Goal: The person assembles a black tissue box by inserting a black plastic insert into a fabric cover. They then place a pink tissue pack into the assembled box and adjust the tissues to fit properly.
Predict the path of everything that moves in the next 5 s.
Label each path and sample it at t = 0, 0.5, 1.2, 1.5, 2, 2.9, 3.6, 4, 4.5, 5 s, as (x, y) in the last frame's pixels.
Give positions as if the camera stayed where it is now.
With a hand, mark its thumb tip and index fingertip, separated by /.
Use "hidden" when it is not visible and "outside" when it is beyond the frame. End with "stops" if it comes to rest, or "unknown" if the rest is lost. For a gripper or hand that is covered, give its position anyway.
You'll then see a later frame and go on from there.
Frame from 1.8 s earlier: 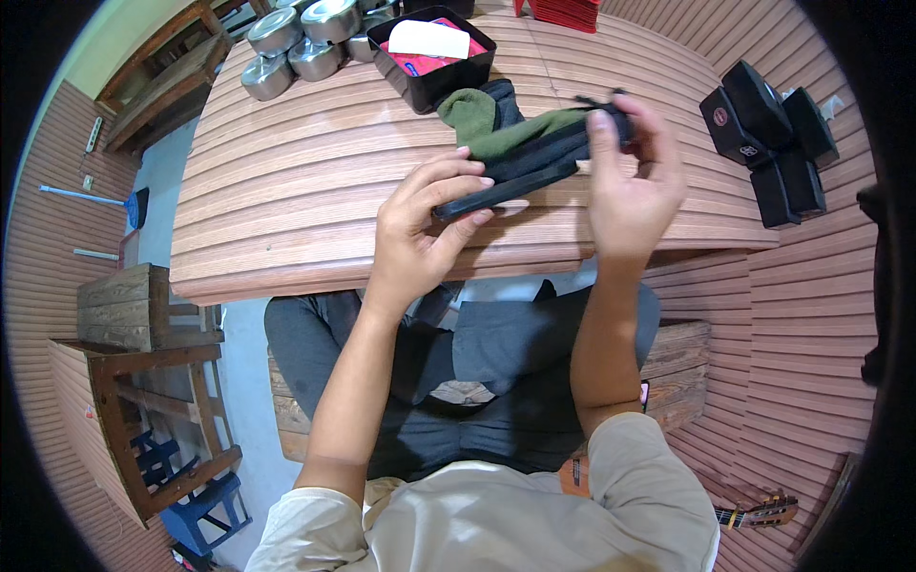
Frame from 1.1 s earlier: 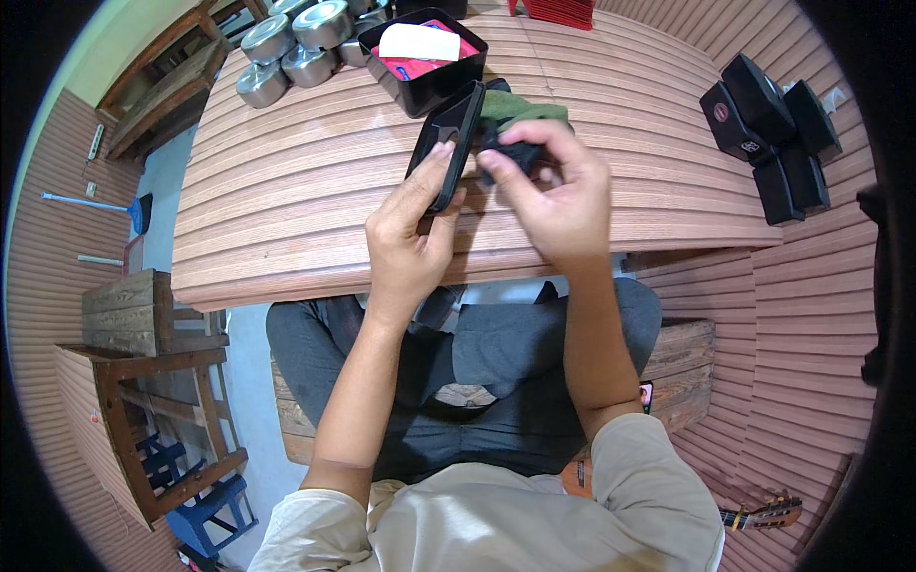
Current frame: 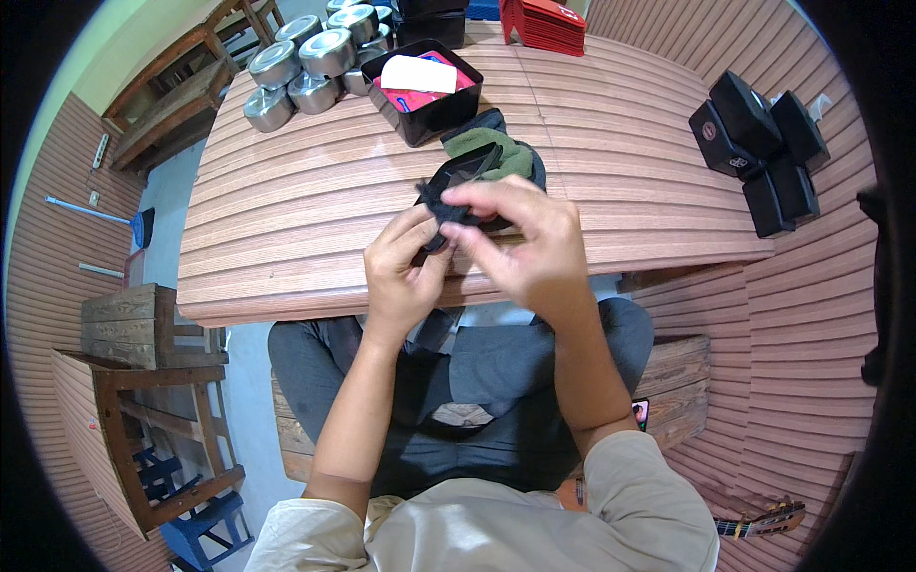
black tissue box lid with oval hole: (458, 186) (453, 197) (460, 216) (433, 205) (453, 210) (454, 198) (449, 187) (432, 208) (437, 206) (450, 212)
black and green cloth: (494, 160) (491, 161) (490, 154) (474, 169) (483, 155) (491, 151) (522, 164) (469, 170) (483, 173) (482, 168)
left hand: (454, 237)/(448, 212) (444, 239)/(439, 222) (452, 240)/(448, 226) (441, 246)/(437, 233) (441, 231)/(447, 225) (445, 225)/(427, 197) (454, 227)/(446, 200) (445, 237)/(444, 216) (440, 226)/(438, 211) (457, 238)/(454, 220)
right hand: (458, 229)/(456, 194) (446, 228)/(443, 197) (476, 198)/(479, 170) (420, 260)/(401, 234) (495, 171)/(512, 143) (496, 193)/(497, 160) (548, 179)/(571, 149) (468, 205)/(461, 188) (488, 188)/(494, 162) (496, 164)/(503, 143)

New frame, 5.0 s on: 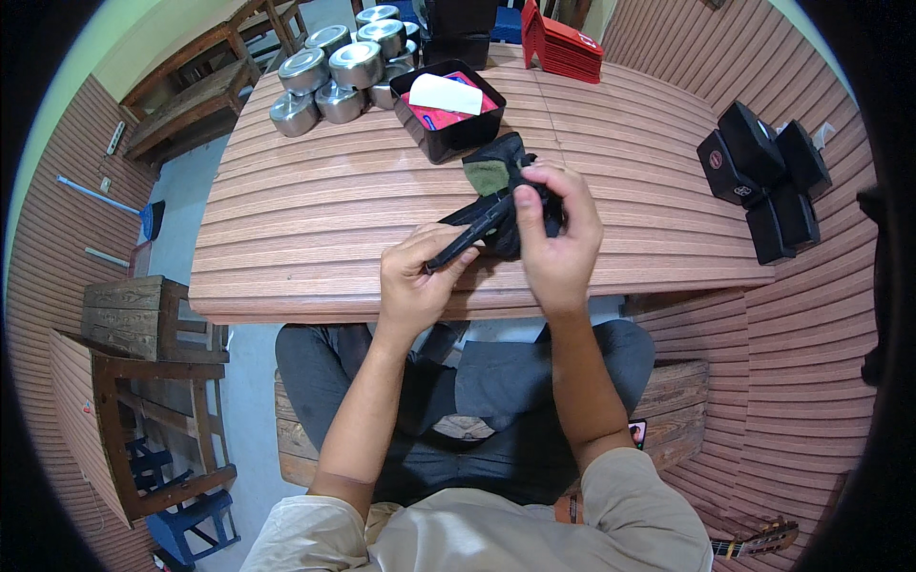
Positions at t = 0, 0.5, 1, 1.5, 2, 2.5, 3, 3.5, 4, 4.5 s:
black tissue box lid with oval hole: (469, 229) (472, 236) (460, 227) (452, 232) (428, 193) (433, 201) (431, 214) (425, 208) (470, 224) (464, 229)
black and green cloth: (504, 189) (502, 182) (505, 177) (498, 188) (490, 187) (486, 193) (492, 192) stops
left hand: (474, 254)/(472, 236) (477, 263)/(477, 238) (441, 249)/(447, 235) (464, 241)/(450, 218) (441, 246)/(438, 241) (442, 253)/(443, 248) (440, 252)/(439, 247) (443, 249)/(439, 251) (463, 256)/(468, 236) (454, 257)/(462, 243)
right hand: (517, 186)/(524, 167) (502, 201)/(497, 181) (521, 191)/(489, 175) (477, 241)/(471, 199) (421, 280)/(412, 248) (437, 258)/(427, 235) (430, 259)/(420, 232) (429, 262)/(412, 251) (519, 183)/(502, 185) (511, 185)/(490, 170)

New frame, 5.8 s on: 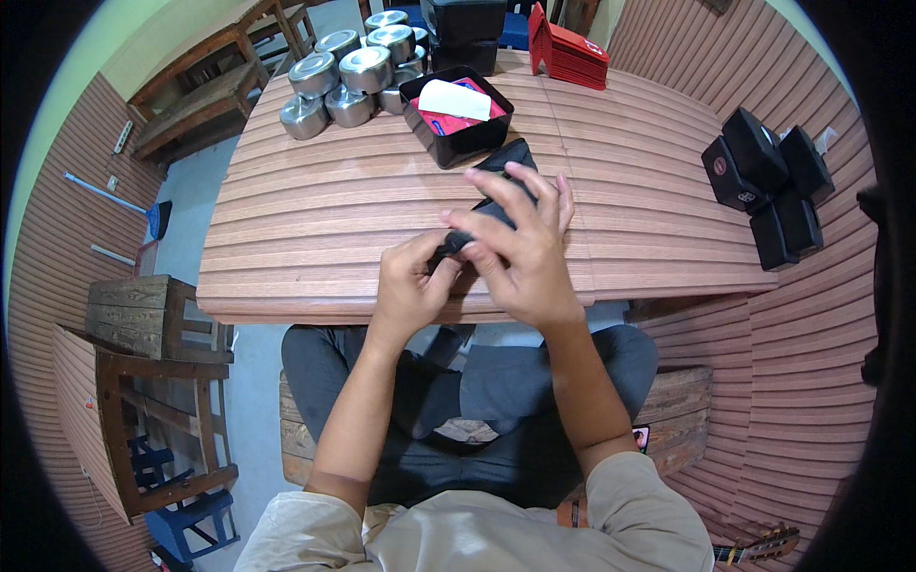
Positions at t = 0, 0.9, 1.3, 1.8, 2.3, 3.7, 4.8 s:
black tissue box lid with oval hole: (451, 246) (485, 232) (470, 220) (413, 208) (436, 218) (448, 235) (451, 240)
black and green cloth: (501, 193) (518, 203) (502, 198) (508, 197) (546, 190) (510, 185) (530, 194)
left hand: (458, 261)/(456, 239) (463, 261)/(467, 249) (456, 254)/(461, 239) (361, 207)/(385, 194) (406, 206)/(413, 185) (403, 211)/(425, 198) (406, 212)/(431, 201)
right hand: (465, 242)/(450, 220) (537, 184)/(516, 183) (521, 188)/(506, 172) (477, 221)/(486, 216) (596, 173)/(568, 177) (510, 209)/(508, 189) (457, 194)/(464, 185)

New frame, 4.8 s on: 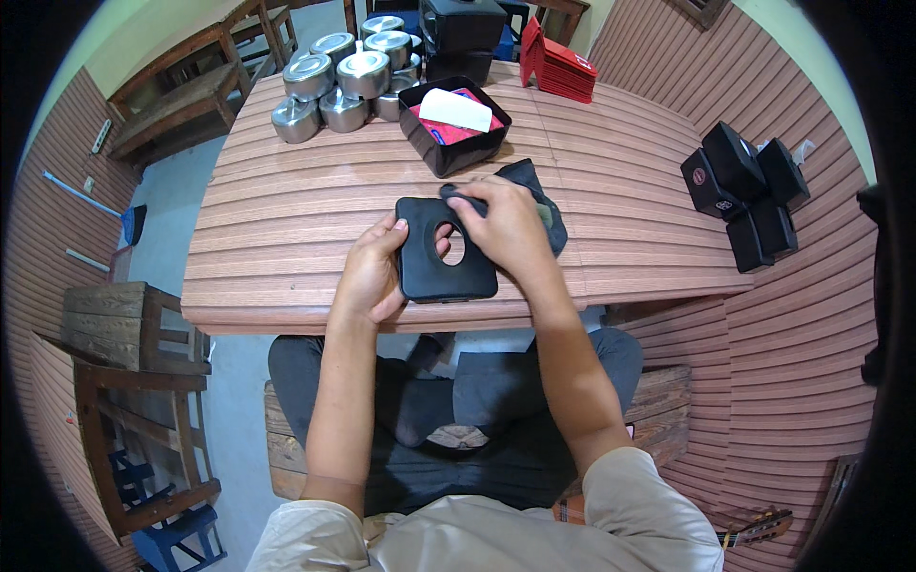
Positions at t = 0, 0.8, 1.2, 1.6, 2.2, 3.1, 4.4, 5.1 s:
black tissue box lid with oval hole: (447, 249) (435, 249) (452, 252) (441, 240) (434, 223) (461, 101) (459, 108) (460, 113)
black and green cloth: (527, 204) (505, 216) (508, 203) (509, 206) (505, 220) (530, 228) stops
left hand: (403, 220)/(426, 209) (396, 220)/(422, 206) (407, 220)/(430, 203) (395, 217)/(413, 194) (382, 203)/(404, 191) (396, 93)/(410, 82) (407, 88)/(413, 82) (408, 93)/(410, 99)
right hand: (454, 203)/(459, 194) (422, 274)/(415, 257) (453, 242)/(447, 230) (409, 206)/(408, 195) (451, 296)/(431, 286) (441, 178)/(508, 84) (449, 143)/(493, 99) (449, 162)/(491, 100)

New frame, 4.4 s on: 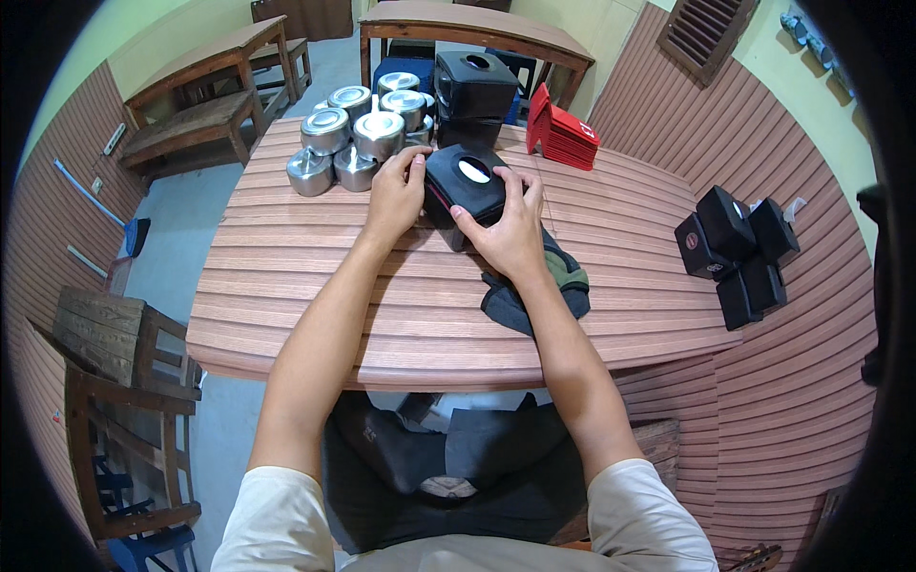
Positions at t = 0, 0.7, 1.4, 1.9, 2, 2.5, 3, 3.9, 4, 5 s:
black tissue box lid with oval hole: (468, 177) (468, 182) (469, 182) (467, 180) (469, 182) (470, 182) (475, 183) (465, 191) (449, 200) (310, 191)
black tissue box base with pink tissue pack: (458, 217) (458, 217) (458, 217) (460, 223) (461, 223) (458, 221) (464, 222) (459, 228) (445, 237) (311, 231)
left hand: (420, 153)/(425, 146) (420, 157)/(421, 162) (425, 161)/(431, 157) (422, 155)/(432, 153) (422, 156)/(434, 155) (423, 159)/(436, 163) (432, 166)/(446, 160) (433, 177)/(438, 164) (430, 199)/(416, 173) (306, 238)/(264, 212)
right hand: (456, 213)/(500, 170) (456, 231)/(499, 172) (460, 233)/(494, 169) (462, 228)/(490, 170) (461, 228)/(490, 169) (471, 232)/(497, 172) (476, 235)/(499, 171) (470, 244)/(492, 170) (460, 257)/(477, 180) (356, 249)/(366, 213)

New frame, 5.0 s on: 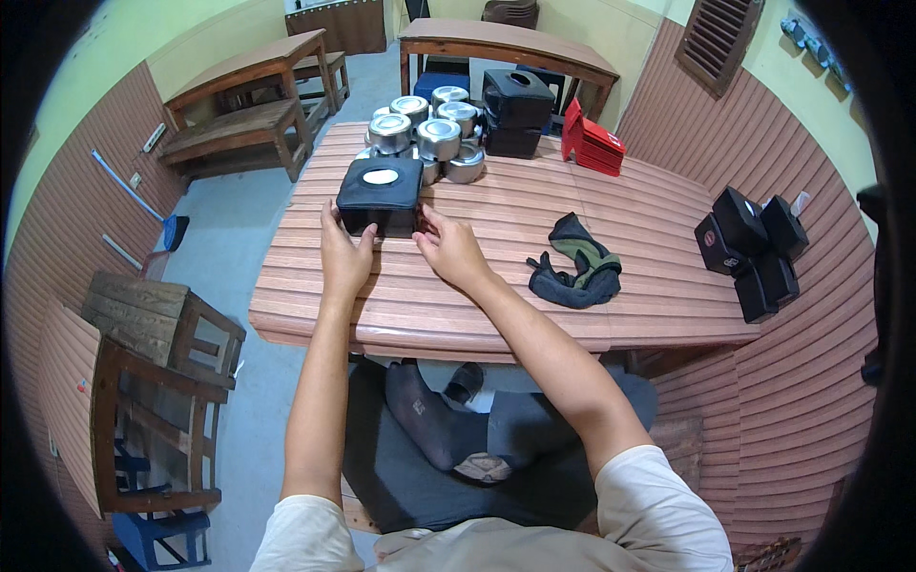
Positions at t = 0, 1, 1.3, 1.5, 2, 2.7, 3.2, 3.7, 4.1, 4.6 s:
black and green cloth: (577, 267) (577, 267) (577, 267) (577, 267) (577, 267) (577, 267) (577, 267) (577, 267) (577, 267) (606, 234)
black tissue box lid with oval hole: (750, 212) (750, 212) (746, 210) (745, 209) (585, 172) (547, 188) (548, 189) (532, 173) (528, 179) (517, 191)
black tissue box base with pink tissue pack: (734, 225) (734, 225) (731, 220) (729, 220) (574, 208) (542, 224) (547, 224) (571, 178) (592, 180) (596, 176)
left hand: (369, 225)/(331, 200) (634, 242)/(632, 236) (636, 239)/(635, 234) (636, 244)/(635, 239) (568, 215)/(535, 137) (536, 228)/(518, 151) (536, 226)/(523, 151) (527, 212)/(501, 136) (519, 202)/(491, 146) (481, 170)/(502, 156)
right hand: (415, 236)/(424, 206) (712, 237)/(744, 227) (720, 221)/(753, 211) (725, 225)/(748, 216) (596, 222)/(606, 183) (552, 244)/(571, 163) (553, 243)/(572, 161) (565, 214)/(608, 163) (587, 206)/(633, 186) (573, 221)/(582, 219)

